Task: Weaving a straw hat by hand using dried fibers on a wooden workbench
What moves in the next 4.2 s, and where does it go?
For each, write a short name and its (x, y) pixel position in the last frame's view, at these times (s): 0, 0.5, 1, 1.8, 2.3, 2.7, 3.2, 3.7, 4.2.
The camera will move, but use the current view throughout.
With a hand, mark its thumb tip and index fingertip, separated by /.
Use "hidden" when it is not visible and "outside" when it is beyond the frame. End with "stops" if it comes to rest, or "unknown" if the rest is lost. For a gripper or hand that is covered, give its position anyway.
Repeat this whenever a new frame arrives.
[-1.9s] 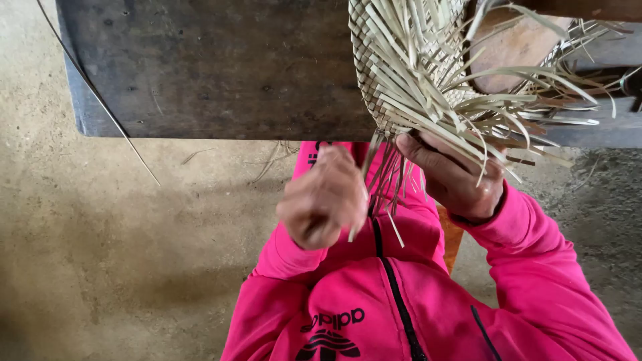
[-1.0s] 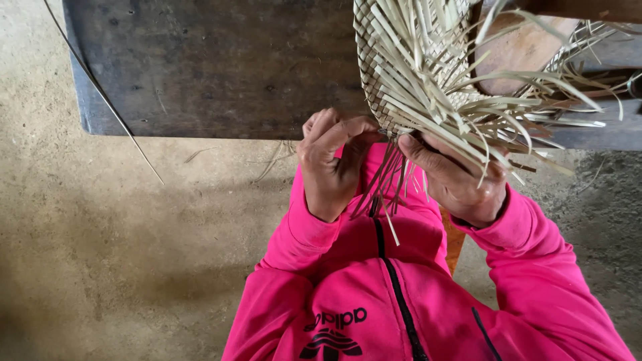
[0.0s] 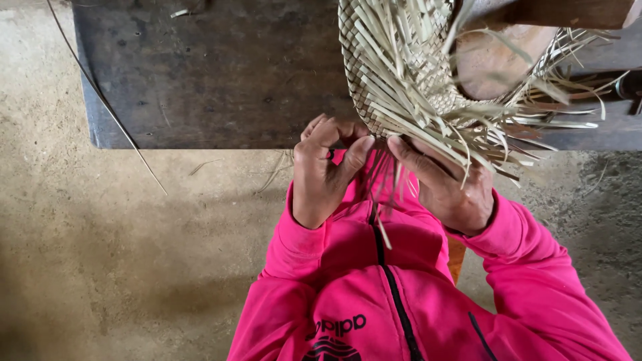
partly woven straw hat: (431, 70) (431, 71) (435, 75) (407, 84) (403, 85) (401, 83) (399, 79) (399, 80) (395, 88)
wooden hat mold with handle: (502, 49) (501, 49) (506, 52) (472, 60) (463, 62) (459, 62) (460, 60) (459, 61) (454, 68)
left hand: (371, 137)/(367, 138) (385, 144)/(329, 99) (389, 145)/(299, 104) (338, 136)/(258, 111) (342, 140)/(334, 119) (344, 142)/(335, 121) (358, 139)/(353, 124) (366, 149)/(356, 130) (346, 145)/(346, 132)
right hand: (419, 152)/(394, 150) (409, 153)/(390, 138) (437, 174)/(394, 159) (471, 180)/(428, 165) (394, 180)/(379, 181) (402, 158)/(374, 155) (389, 146)/(374, 150) (394, 159)/(370, 158) (378, 169)/(367, 157)

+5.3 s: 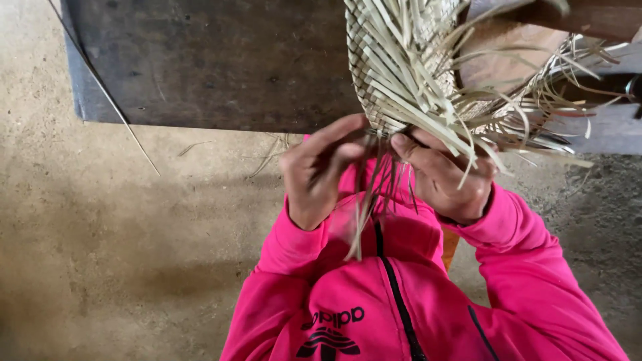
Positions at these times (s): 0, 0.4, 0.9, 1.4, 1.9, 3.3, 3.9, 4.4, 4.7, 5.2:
wooden hat mold with handle: (508, 46) (510, 46) (504, 46) (511, 44) (519, 37) (504, 50) (505, 45) (506, 46) (506, 47) (504, 51)
left hand: (364, 143)/(363, 123) (357, 167)/(369, 155) (363, 139)/(359, 134) (373, 127)/(364, 122) (379, 133)/(355, 100) (362, 131)/(338, 101) (373, 130)/(358, 102) (381, 133)/(373, 116) (374, 137)/(367, 114) (360, 140)/(362, 124)
right hand: (405, 137)/(395, 139) (400, 139)/(389, 141) (401, 137)/(387, 138) (402, 139)/(392, 139) (411, 142)/(392, 133) (502, 225)/(514, 218) (425, 149)/(396, 147) (412, 141)/(398, 144) (422, 150)/(398, 147) (423, 151)/(391, 147)

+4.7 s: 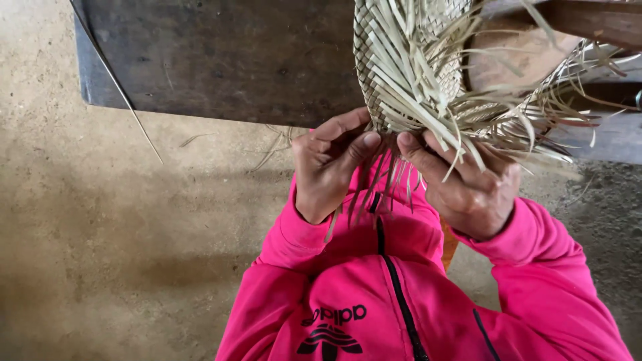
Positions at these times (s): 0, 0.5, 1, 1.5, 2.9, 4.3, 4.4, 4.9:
left hand: (381, 134)/(376, 111) (367, 136)/(370, 120) (372, 138)/(374, 129) (361, 151)/(378, 145) (380, 117)/(365, 97) (369, 137)/(279, 103) (369, 139)/(292, 116) (373, 142)/(347, 127)
right hand: (429, 150)/(405, 145) (429, 151)/(397, 145) (417, 147)/(403, 145) (413, 153)/(403, 155) (414, 145)/(387, 143) (473, 172)/(417, 146) (472, 174)/(430, 151) (453, 174)/(424, 151)

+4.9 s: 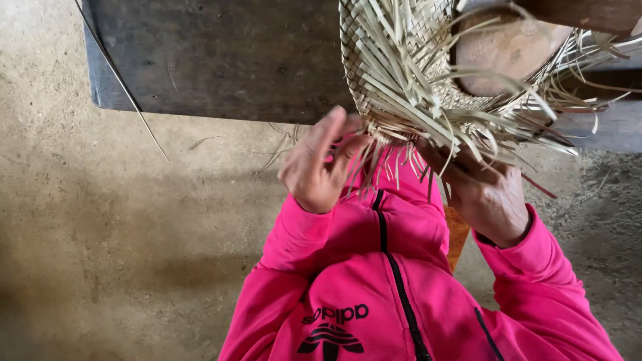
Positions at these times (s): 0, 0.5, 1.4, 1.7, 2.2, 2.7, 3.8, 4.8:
small purple and silver tool: hidden hidden hidden (466, 203) (421, 158) hidden hidden hidden
left hand: (367, 137)/(338, 121) (347, 118)/(347, 98) (343, 134)/(329, 106) (374, 134)/(331, 110) (370, 134)/(325, 106) (370, 131)/(311, 108) (367, 134)/(367, 117) (379, 143)/(378, 129)
right hand: (453, 168)/(422, 146) (465, 167)/(434, 162) (450, 157)/(420, 150) (435, 183)/(444, 171) (414, 157)/(419, 141) (428, 142)/(430, 145) (428, 154)/(404, 151) (423, 145)/(405, 147)

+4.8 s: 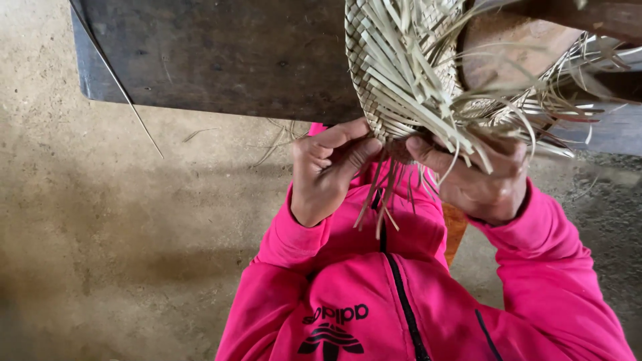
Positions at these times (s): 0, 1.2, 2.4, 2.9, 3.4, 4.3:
left hand: (382, 142)/(381, 127) (377, 145)/(380, 135) (340, 175)/(349, 171) (332, 130)/(342, 119) (319, 204)/(318, 212) (362, 124)/(364, 126)
right hand: (427, 144)/(409, 146) (413, 147)/(410, 145) (415, 144)/(402, 145) (421, 148)/(401, 145) (414, 144)/(401, 141) (411, 147)/(399, 147)

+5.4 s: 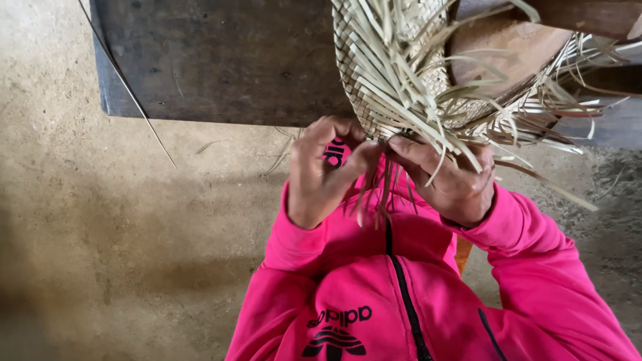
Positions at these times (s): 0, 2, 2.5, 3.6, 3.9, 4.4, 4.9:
partly woven straw hat: (427, 68) (443, 52) (479, 10) (479, 33) (476, 36) (481, 35) (470, 35)
wooden hat mold with handle: (507, 46) (517, 16) outside outside outside outside outside
left hand: (378, 143)/(366, 140) (407, 137)/(418, 130) (437, 44)/(441, 18) (365, 135)/(365, 146) (329, 165)/(336, 171) (405, 76)/(406, 55) (405, 69)/(401, 55)
right hand: (404, 150)/(395, 143) (589, 24)/outside outside (599, 178)/(607, 153) (613, 199)/(631, 250) (494, 104)/(456, 87) (494, 111)/(443, 85)

